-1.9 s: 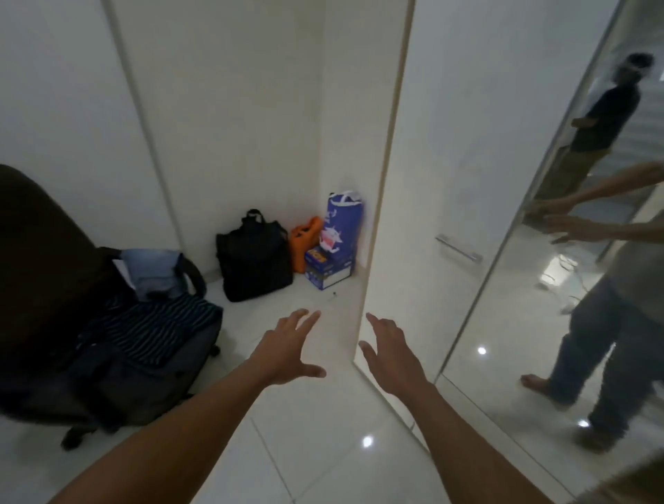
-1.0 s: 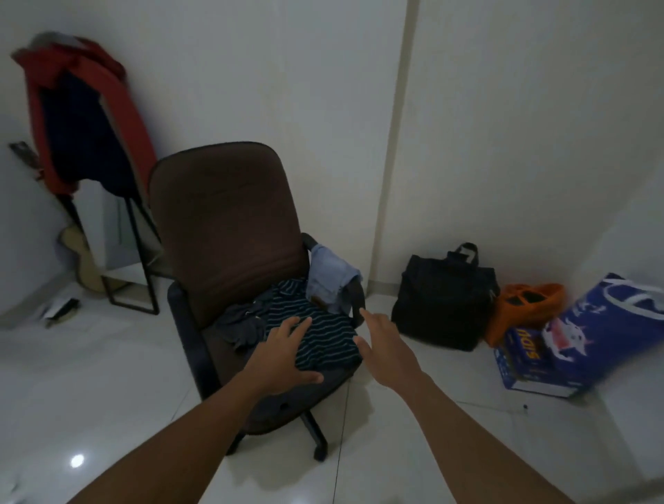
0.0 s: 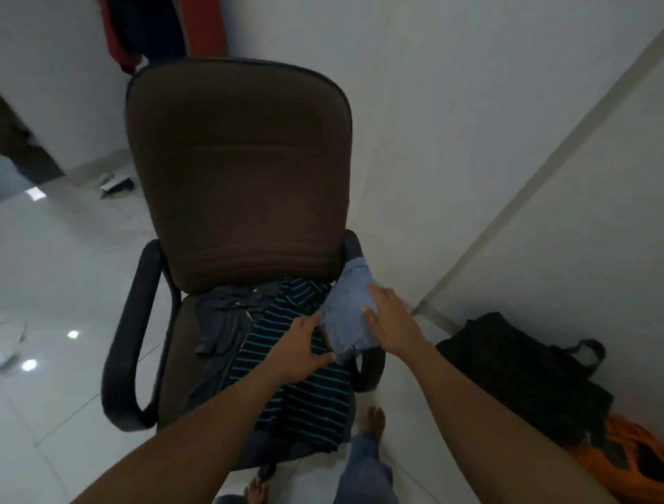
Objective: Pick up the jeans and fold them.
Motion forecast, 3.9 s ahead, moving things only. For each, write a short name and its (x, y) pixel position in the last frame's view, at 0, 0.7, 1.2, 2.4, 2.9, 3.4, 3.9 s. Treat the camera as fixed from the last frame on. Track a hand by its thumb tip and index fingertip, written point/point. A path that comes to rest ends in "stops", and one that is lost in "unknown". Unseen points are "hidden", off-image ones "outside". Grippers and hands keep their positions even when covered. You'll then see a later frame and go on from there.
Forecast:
light blue jeans: (350, 310) (352, 313) (353, 313) (422, 188) (524, 157) outside outside
left hand: (338, 354)/(318, 308) (382, 316)/(346, 306) (367, 304)/(336, 310) (457, 140)/(427, 86) unknown
right hand: (365, 306)/(370, 286) (358, 282)/(348, 272) (351, 267)/(351, 256) (506, 67)/(495, 62) unknown

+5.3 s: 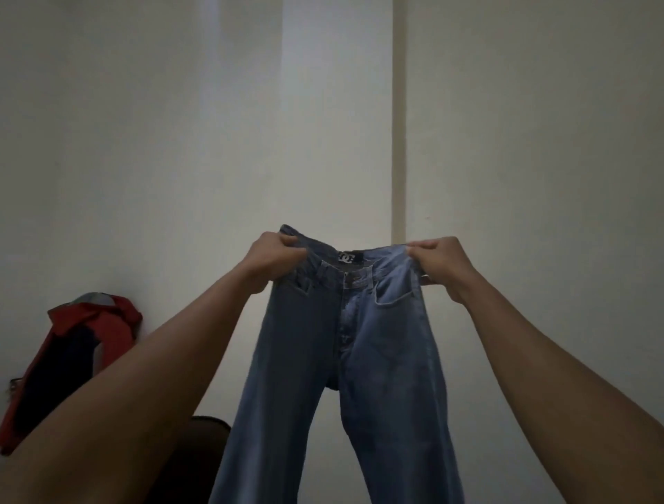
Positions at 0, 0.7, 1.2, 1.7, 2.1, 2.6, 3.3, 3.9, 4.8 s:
light blue jeans: (342, 364) (335, 367) (359, 353) (361, 349) (359, 314) (361, 332) (364, 329) (345, 327) (362, 343)
left hand: (303, 254)/(301, 241) (330, 195)/(333, 185) (323, 267)/(298, 224) (333, 255)/(334, 216) (357, 189)/(341, 147) (339, 191)/(321, 152) (350, 234)/(326, 198) (338, 299)/(291, 251) (332, 282)/(320, 241)
right hand: (409, 251)/(405, 248) (351, 212)/(348, 220) (397, 198)/(385, 190) (418, 207)/(400, 203) (427, 245)/(415, 248) (419, 307)/(397, 281) (423, 220)/(384, 224) (420, 216)/(383, 216) (393, 265)/(395, 238)

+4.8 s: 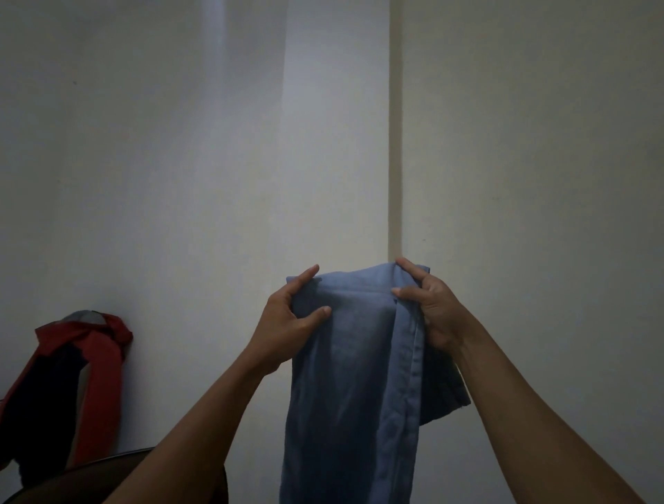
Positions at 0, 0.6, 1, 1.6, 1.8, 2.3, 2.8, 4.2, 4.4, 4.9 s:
light blue jeans: (358, 369) (383, 355) (374, 392) (363, 415) (348, 406) (351, 420) (346, 403) (345, 325) (340, 328) (365, 335)
left hand: (328, 305)/(317, 263) (353, 333)/(361, 315) (338, 302)/(331, 271) (312, 295)/(287, 260) (328, 304)/(297, 256) (318, 321)/(300, 257) (310, 301)/(297, 256) (358, 217)/(347, 161) (351, 217)/(340, 160) (341, 241)/(324, 152)
right hand: (389, 289)/(392, 261) (400, 280)/(409, 263) (422, 293)/(428, 273) (383, 324)/(408, 268) (400, 314)/(426, 272) (384, 317)/(396, 273) (386, 292)/(397, 262) (383, 330)/(386, 314) (373, 340)/(373, 305) (381, 334)/(407, 265)

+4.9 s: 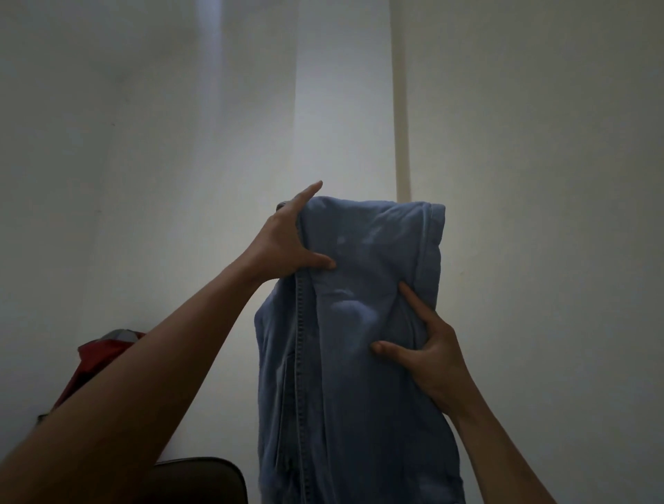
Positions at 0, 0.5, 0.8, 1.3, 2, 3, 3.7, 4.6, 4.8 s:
light blue jeans: (358, 348) (362, 342) (356, 346) (351, 378) (336, 407) (306, 400) (306, 402) (330, 382) (325, 384)
left hand: (335, 261)/(318, 182) (329, 249)/(276, 182) (334, 362)/(298, 319) (338, 377)/(301, 327) (299, 332)/(268, 299) (277, 317)/(260, 303) (304, 376)/(292, 326) (300, 359)/(285, 354) (301, 351)/(277, 337)
right hand: (371, 346)/(397, 282) (367, 322)/(395, 265) (360, 309)/(387, 260) (356, 326)/(383, 298) (367, 324)/(401, 297) (350, 391)/(365, 329) (358, 372)/(356, 339) (382, 358)/(357, 356) (377, 356)/(368, 349)

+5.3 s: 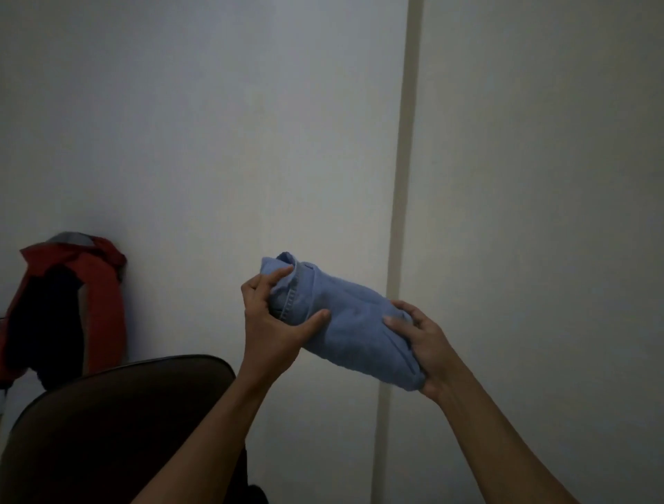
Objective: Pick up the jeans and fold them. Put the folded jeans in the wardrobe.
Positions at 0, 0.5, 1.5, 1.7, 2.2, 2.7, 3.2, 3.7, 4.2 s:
light blue jeans: (345, 324) (444, 411) hidden hidden hidden hidden hidden hidden hidden
left hand: (327, 315)/(290, 271) (407, 377)/(377, 349) unknown
right hand: (385, 319)/(382, 307) (503, 413)/(505, 403) unknown

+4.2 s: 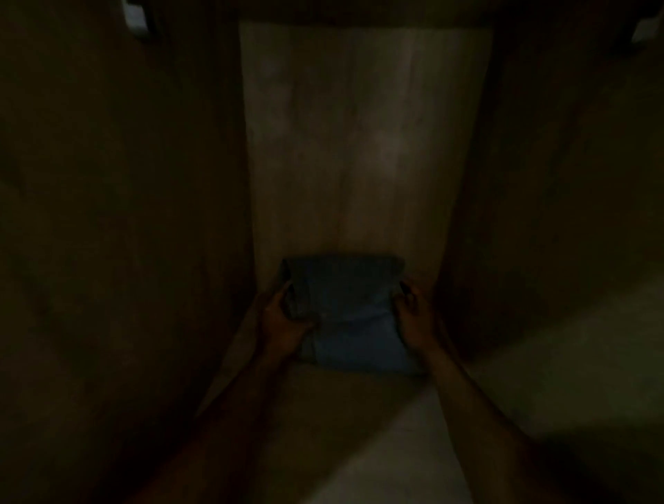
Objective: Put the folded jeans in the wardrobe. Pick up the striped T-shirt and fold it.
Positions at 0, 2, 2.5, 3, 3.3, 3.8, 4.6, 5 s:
light blue jeans: (349, 312) (347, 322) (349, 327) (349, 327) hidden hidden hidden hidden
left hand: (332, 312)/(304, 283) (360, 349)/(334, 301) (337, 438)/(313, 352) unknown

